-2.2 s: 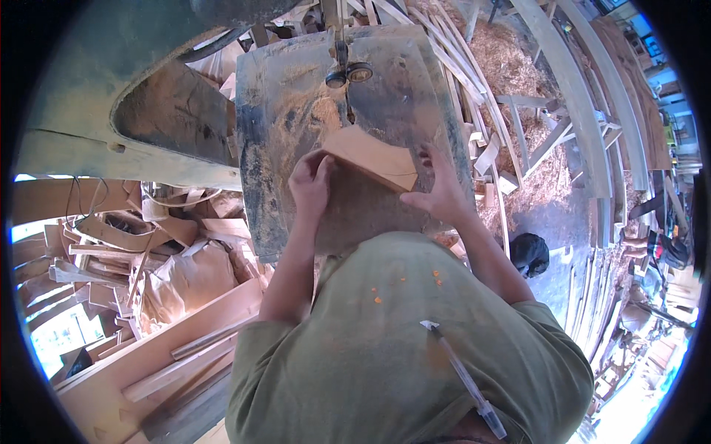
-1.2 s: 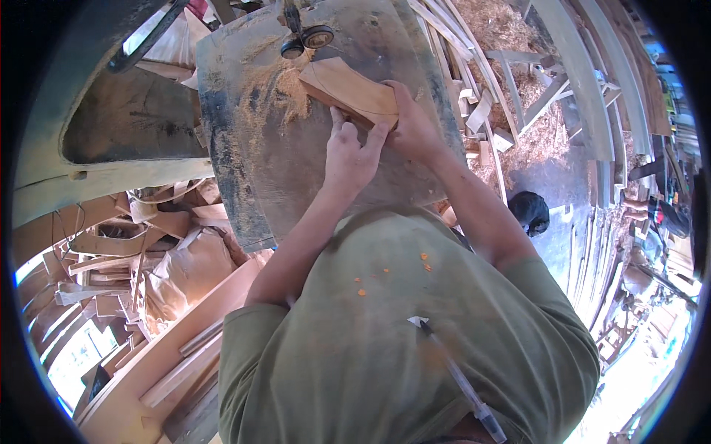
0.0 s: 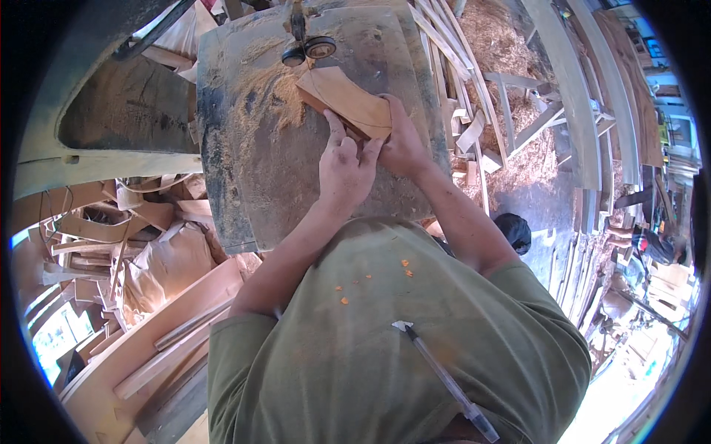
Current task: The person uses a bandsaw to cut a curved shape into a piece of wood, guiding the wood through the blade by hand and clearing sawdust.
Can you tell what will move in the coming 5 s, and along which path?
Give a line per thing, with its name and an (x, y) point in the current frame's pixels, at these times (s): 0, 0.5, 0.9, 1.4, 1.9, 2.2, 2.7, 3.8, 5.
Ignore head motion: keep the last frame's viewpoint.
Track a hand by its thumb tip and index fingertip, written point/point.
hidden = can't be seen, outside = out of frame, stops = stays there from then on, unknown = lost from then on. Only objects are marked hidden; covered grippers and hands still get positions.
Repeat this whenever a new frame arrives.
left hand: (377, 142)/(352, 155) (377, 140)/(352, 153) (374, 142)/(354, 153) (372, 143)/(350, 137) (382, 140)/(359, 145) (383, 140)/(362, 142) (384, 139)/(363, 150) (378, 139)/(357, 147) (375, 137)/(353, 149)

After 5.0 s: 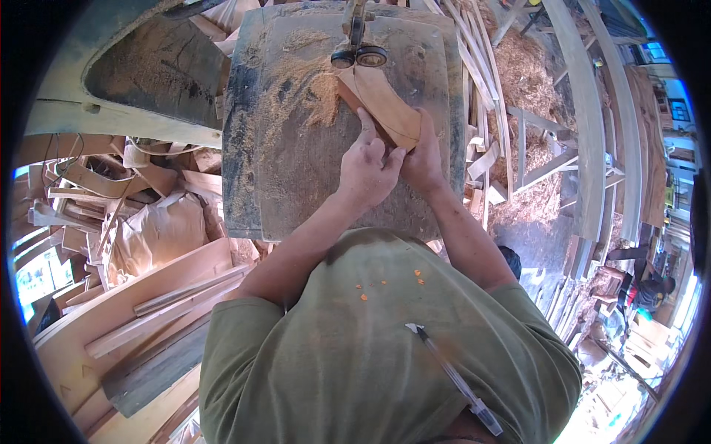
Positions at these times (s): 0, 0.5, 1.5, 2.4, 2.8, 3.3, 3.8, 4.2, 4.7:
left hand: (401, 153)/(378, 160) (382, 174)/(369, 162) (380, 158)/(374, 152) (378, 157)/(374, 151) (378, 157)/(373, 151) (375, 153)/(373, 153) (378, 159)/(373, 149) (378, 160)/(374, 146) (371, 155)/(368, 152)

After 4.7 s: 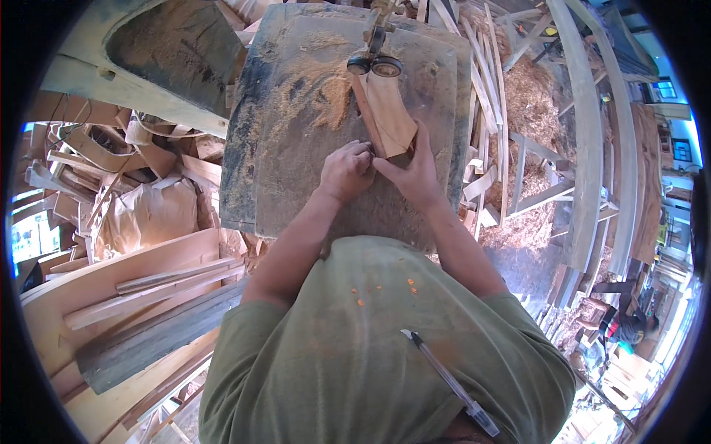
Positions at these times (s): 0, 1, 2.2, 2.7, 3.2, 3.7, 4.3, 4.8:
left hand: (372, 163)/(369, 160) (373, 160)/(360, 159) (368, 156)/(359, 159) (366, 153)/(358, 158) (365, 151)/(358, 156) (366, 150)/(361, 152) (363, 149)/(356, 153) (362, 147)/(356, 151)
right hand: (375, 161)/(405, 119) (380, 160)/(397, 119) (381, 153)/(395, 120) (378, 152)/(394, 118) stops

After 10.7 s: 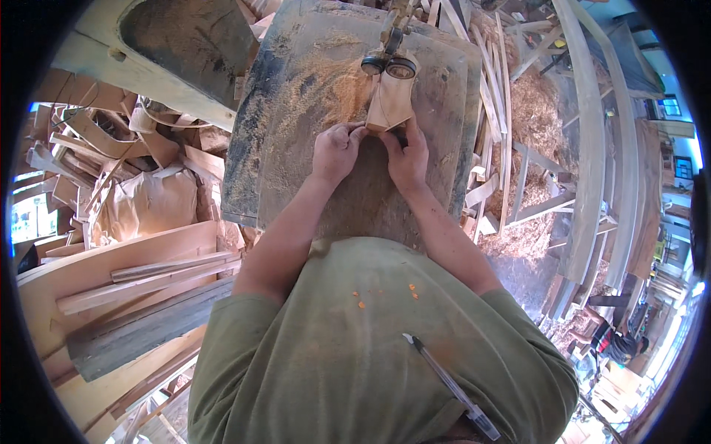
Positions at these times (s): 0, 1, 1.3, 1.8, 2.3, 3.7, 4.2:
right hand: (383, 137)/(402, 111) (380, 137)/(401, 109) (379, 136)/(403, 109) (394, 130)/(402, 106) (415, 46)/(404, 43) (407, 52)/(402, 43) (412, 52)/(410, 42)

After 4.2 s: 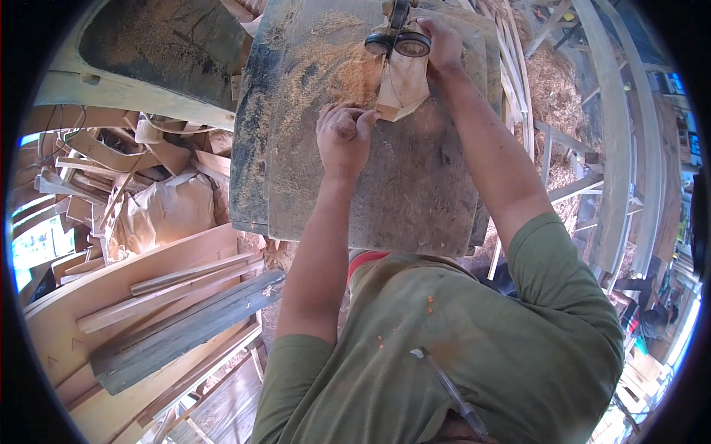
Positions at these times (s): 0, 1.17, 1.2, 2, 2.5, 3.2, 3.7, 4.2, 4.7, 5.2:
left hand: (374, 114)/(365, 117) (376, 110)/(356, 118) (377, 110)/(356, 118) (374, 108)/(355, 117) (372, 105)/(350, 117) (372, 102)/(348, 115) (372, 100)/(347, 115) (368, 101)/(338, 113) (373, 97)/(342, 110) (371, 96)/(339, 108)
right hand: (421, 31)/(417, 21) (425, 25)/(423, 17) (426, 23)/(423, 15) (422, 27)/(419, 18) (424, 26)/(421, 18) (429, 27)/(424, 19) (431, 25)/(430, 19) (423, 25)/(414, 17) (432, 18)/(425, 15) (430, 21)/(425, 12)

